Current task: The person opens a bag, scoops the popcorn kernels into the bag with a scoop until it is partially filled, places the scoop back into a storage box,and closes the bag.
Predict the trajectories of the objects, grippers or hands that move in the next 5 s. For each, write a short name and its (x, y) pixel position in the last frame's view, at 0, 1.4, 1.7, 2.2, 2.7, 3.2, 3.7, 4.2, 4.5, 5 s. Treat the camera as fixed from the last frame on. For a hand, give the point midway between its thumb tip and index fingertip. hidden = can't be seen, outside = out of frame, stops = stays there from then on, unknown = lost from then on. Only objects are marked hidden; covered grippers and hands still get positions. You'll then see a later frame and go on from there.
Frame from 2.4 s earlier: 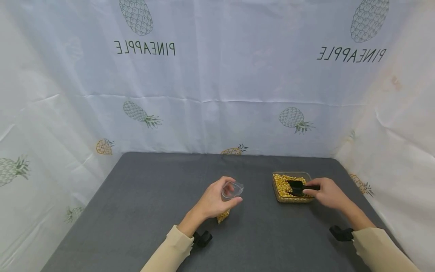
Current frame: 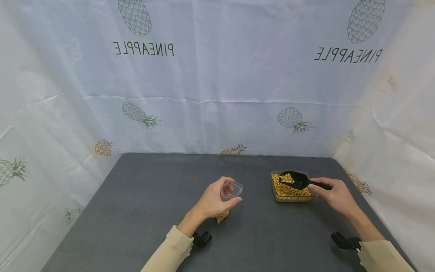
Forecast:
black plastic scoop: (301, 181) (274, 178) (269, 179) (261, 181) (255, 182) (251, 184) (249, 184) (246, 184) (247, 184) (256, 181)
right hand: (311, 185) (285, 181) (280, 181) (272, 183) (264, 185) (259, 185) (257, 185) (253, 187) (254, 186) (266, 184)

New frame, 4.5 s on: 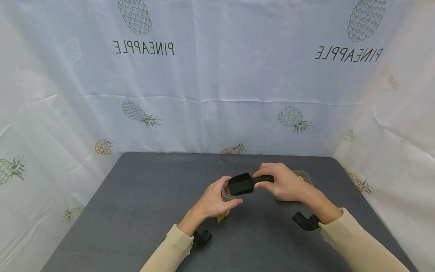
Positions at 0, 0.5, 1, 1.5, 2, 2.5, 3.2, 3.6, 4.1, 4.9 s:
black plastic scoop: (247, 183) (256, 180) (267, 181) (285, 182) (301, 183) (312, 186) (316, 185) (315, 186) (309, 187) (302, 188)
right hand: (254, 186) (266, 183) (278, 184) (297, 185) (311, 187) (323, 189) (327, 188) (325, 189) (318, 191) (309, 191)

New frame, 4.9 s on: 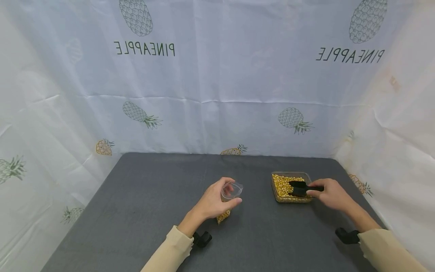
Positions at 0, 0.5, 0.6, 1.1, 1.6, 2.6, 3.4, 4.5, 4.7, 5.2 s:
black plastic scoop: (303, 189) (301, 187) (301, 187) (298, 187) (299, 187) (305, 186) (302, 182) (282, 179) (278, 180) (270, 179)
right hand: (310, 192) (308, 190) (307, 190) (304, 189) (304, 190) (315, 191) (313, 186) (294, 182) (291, 182) (282, 181)

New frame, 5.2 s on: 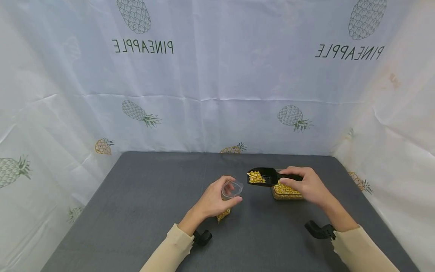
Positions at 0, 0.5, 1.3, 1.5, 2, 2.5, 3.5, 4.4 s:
black plastic scoop: (269, 177) (261, 178) (252, 183) (249, 183) (246, 184) (245, 184) (261, 180) (287, 183)
right hand: (281, 179) (271, 179) (260, 185) (258, 184) (254, 185) (252, 187) (270, 183) (297, 185)

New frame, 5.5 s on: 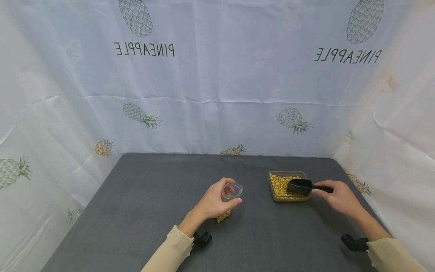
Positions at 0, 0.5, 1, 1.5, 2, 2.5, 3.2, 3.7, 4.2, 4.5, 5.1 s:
black plastic scoop: (306, 187) (304, 188) (298, 188) (298, 188) (300, 186) (302, 186) (296, 182) (285, 180) (273, 178) (265, 179) (255, 183)
right hand: (316, 190) (311, 191) (304, 191) (303, 190) (308, 190) (312, 191) (307, 187) (297, 184) (285, 180) (276, 181) (264, 185)

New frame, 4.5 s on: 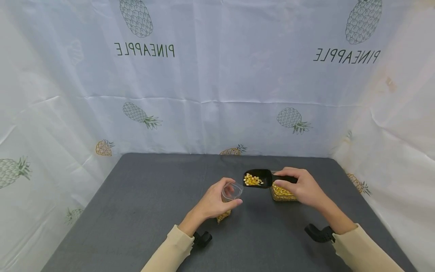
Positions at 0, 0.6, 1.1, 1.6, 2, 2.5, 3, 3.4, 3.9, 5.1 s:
black plastic scoop: (265, 178) (255, 182) (250, 185) (247, 184) (247, 184) (260, 182) (280, 180) (291, 182) (301, 185) (301, 187)
left hand: (239, 193) (239, 193) (239, 194) (238, 193) (239, 194) (239, 194) (238, 194) (237, 194) (235, 193) (229, 190)
right hand: (276, 181) (264, 184) (258, 187) (254, 187) (254, 187) (270, 185) (290, 183) (301, 185) (310, 190) (312, 195)

